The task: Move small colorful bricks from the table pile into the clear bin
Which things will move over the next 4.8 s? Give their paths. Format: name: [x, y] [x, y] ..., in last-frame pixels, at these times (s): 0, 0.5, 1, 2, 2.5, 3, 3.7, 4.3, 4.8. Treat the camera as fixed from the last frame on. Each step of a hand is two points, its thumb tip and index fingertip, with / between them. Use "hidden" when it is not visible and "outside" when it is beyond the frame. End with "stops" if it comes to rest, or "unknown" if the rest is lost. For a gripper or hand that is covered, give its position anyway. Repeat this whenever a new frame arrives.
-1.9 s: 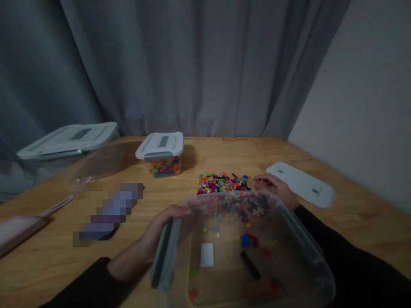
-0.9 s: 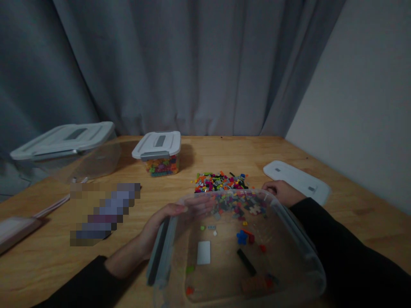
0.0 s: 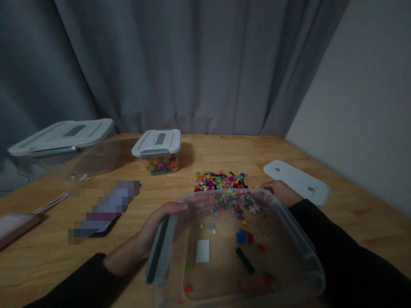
small gray brick: hidden hidden hidden hidden hidden hidden hidden [259, 178] [264, 196]
left hand: [187, 208]/[196, 211] [186, 208]/[197, 208] [186, 207]/[192, 210] [187, 207]/[192, 211] [187, 207]/[196, 211] [185, 209]/[200, 205] [188, 206]/[202, 203] [187, 208]/[191, 211] [189, 206]/[198, 209]
right hand: [259, 196]/[259, 199] [259, 198]/[260, 200] [261, 193]/[259, 193] [259, 193]/[257, 193] [258, 193]/[255, 194] [255, 193]/[254, 193] [251, 203]/[254, 203] [260, 182]/[258, 179] [270, 199]/[266, 200]

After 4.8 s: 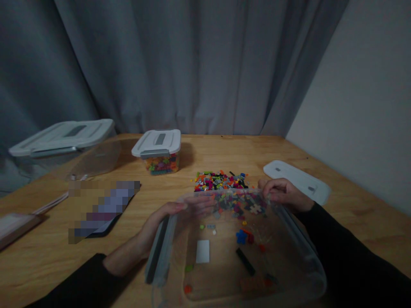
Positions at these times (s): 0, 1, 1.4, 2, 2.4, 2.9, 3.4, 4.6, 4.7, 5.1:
beige gear-shaped brick: [256, 209] [256, 209] hidden hidden hidden hidden [258, 184] [266, 198] [265, 200] [253, 231]
small gray brick: [264, 196] [258, 238] [258, 238] [258, 238] [258, 238] [258, 238] [258, 238] [258, 238] [258, 238] hidden
left hand: [189, 206]/[197, 209] [187, 207]/[194, 211] [185, 207]/[206, 197] [185, 208]/[207, 200] [186, 207]/[198, 211] [186, 206]/[204, 201] [185, 208]/[195, 210] [186, 208]/[210, 197] [186, 208]/[210, 198] [186, 208]/[203, 204]
right hand: [270, 200]/[266, 200] [254, 202]/[250, 196] [254, 211]/[246, 202] [254, 200]/[249, 194] [254, 191]/[251, 187] [257, 186]/[255, 180] [259, 181]/[260, 179] [270, 204]/[261, 200] [269, 200]/[260, 196] [255, 187]/[253, 179]

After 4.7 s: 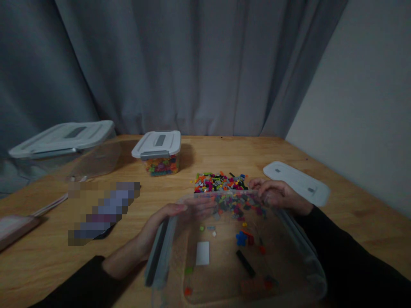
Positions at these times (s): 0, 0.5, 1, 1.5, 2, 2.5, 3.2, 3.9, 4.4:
beige gear-shaped brick: [265, 201] [253, 232] stops
left hand: [186, 210]/[210, 199] [186, 210]/[203, 206] [188, 210]/[211, 200] [187, 209]/[210, 197] [187, 210]/[207, 201] [187, 208]/[211, 200] [186, 209]/[211, 201] [188, 209]/[212, 199] [187, 209]/[211, 202]
right hand: [269, 202]/[260, 197] [255, 188]/[253, 180] unknown

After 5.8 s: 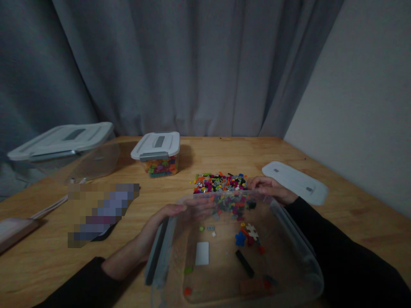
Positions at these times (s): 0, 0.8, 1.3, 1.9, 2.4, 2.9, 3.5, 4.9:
small black brick: [252, 204] [245, 226] stops
right hand: [259, 192]/[253, 190] [246, 195]/[245, 179] [245, 197]/[240, 188] [247, 193]/[241, 187] [246, 193]/[243, 192] [246, 194]/[243, 193] [247, 194]/[244, 193] [251, 192]/[246, 189]

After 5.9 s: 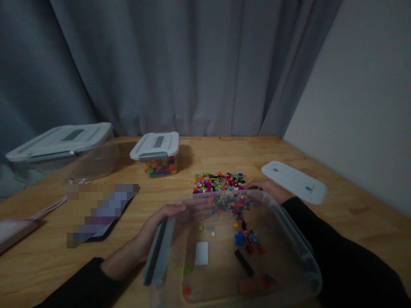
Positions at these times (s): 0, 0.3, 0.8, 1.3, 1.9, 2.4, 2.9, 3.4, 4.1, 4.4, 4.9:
small white and lime brick piece: hidden hidden hidden hidden [254, 178] [258, 186] [260, 194] [251, 225] stops
right hand: [249, 193]/[245, 192] [249, 194]/[244, 191] [249, 195]/[245, 194] [249, 193]/[244, 190] [254, 181]/[252, 175] [260, 191]/[258, 181] [263, 203]/[258, 189] [265, 192]/[262, 188] [253, 198]/[247, 182] [253, 201]/[244, 188] [249, 197]/[242, 189]

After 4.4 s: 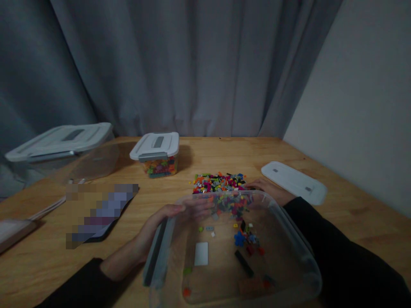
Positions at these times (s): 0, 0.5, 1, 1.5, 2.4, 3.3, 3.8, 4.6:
right hand: [252, 201]/[244, 188] [249, 197]/[242, 190] [250, 194]/[243, 188] [251, 195]/[243, 186] [251, 196]/[244, 189] [251, 195]/[244, 188] [251, 193]/[244, 185] [255, 182]/[252, 172]

